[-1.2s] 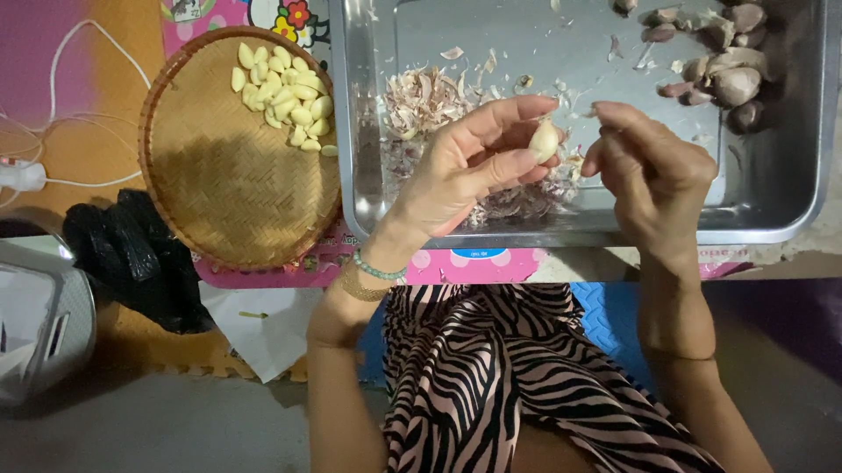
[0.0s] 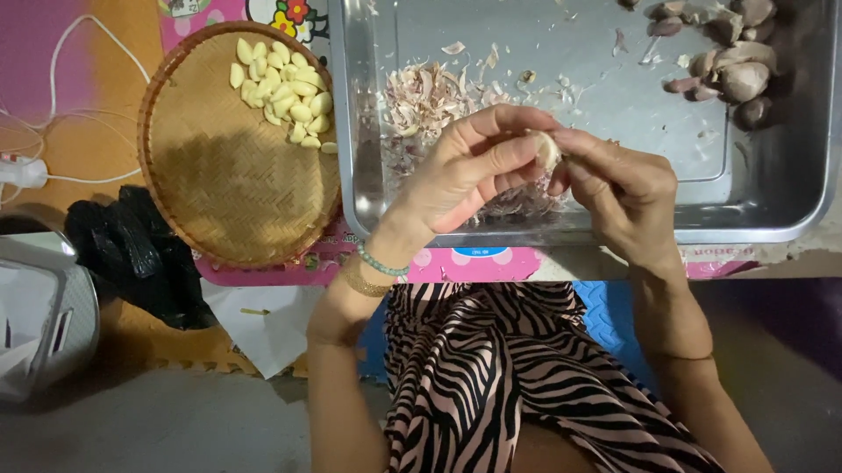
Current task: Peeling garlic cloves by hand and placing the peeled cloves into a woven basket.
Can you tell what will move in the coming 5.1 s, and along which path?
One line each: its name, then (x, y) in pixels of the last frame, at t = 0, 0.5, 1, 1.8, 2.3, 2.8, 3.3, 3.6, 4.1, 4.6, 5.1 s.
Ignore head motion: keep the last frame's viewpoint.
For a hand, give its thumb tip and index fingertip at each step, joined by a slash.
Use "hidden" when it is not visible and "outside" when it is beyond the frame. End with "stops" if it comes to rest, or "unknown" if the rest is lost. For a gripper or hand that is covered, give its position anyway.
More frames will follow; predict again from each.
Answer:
pale garlic clove: (546, 151) (520, 99) (538, 114) (552, 109) (553, 114) (551, 134) (552, 114) (552, 116) (541, 128) stops
left hand: (526, 153)/(540, 124) (510, 108)/(519, 70) (525, 127)/(536, 83) (542, 124)/(553, 87) (540, 127)/(552, 91) (538, 137)/(555, 107) (536, 129)/(552, 77) (548, 169)/(561, 82) (543, 166)/(555, 99) (550, 169)/(558, 108) (525, 141)/(545, 101)
right hand: (570, 171)/(561, 136) (573, 169)/(564, 132) (572, 161)/(575, 139) (575, 146)/(565, 126) (577, 152)/(569, 129) (642, 122)/(649, 84) (573, 156)/(594, 94) (581, 159)/(569, 126) (620, 130)/(626, 82) (570, 163)/(580, 109) (572, 161)/(583, 108)

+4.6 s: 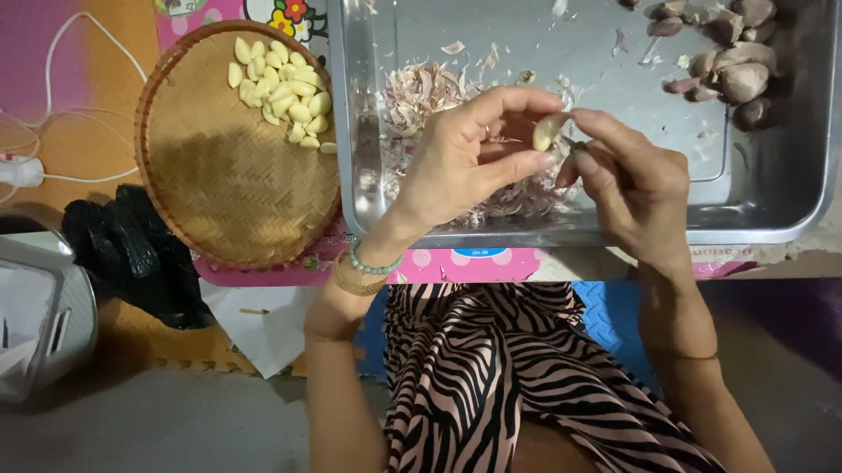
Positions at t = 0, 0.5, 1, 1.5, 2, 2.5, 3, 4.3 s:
pale garlic clove: (547, 130) (545, 133) (538, 114) (541, 114) (542, 116) (540, 120) (538, 112) (541, 110)
small paring knife: (572, 145) (572, 145) (552, 151) (560, 149) (569, 146) (579, 143) hidden (566, 148)
left hand: (549, 169)/(557, 107) (524, 140)/(545, 100) (522, 134)/(532, 82) (528, 136)/(540, 86) (527, 137)/(539, 87) (519, 133)/(544, 89) (523, 128)/(539, 80) (524, 129)/(541, 79)
right hand: (569, 162)/(579, 109) (571, 160)/(582, 107) (560, 174)/(556, 127) (560, 151)/(550, 132) (568, 153)/(554, 130) (581, 153)/(591, 138) (560, 182)/(546, 144) (568, 159)/(569, 112)

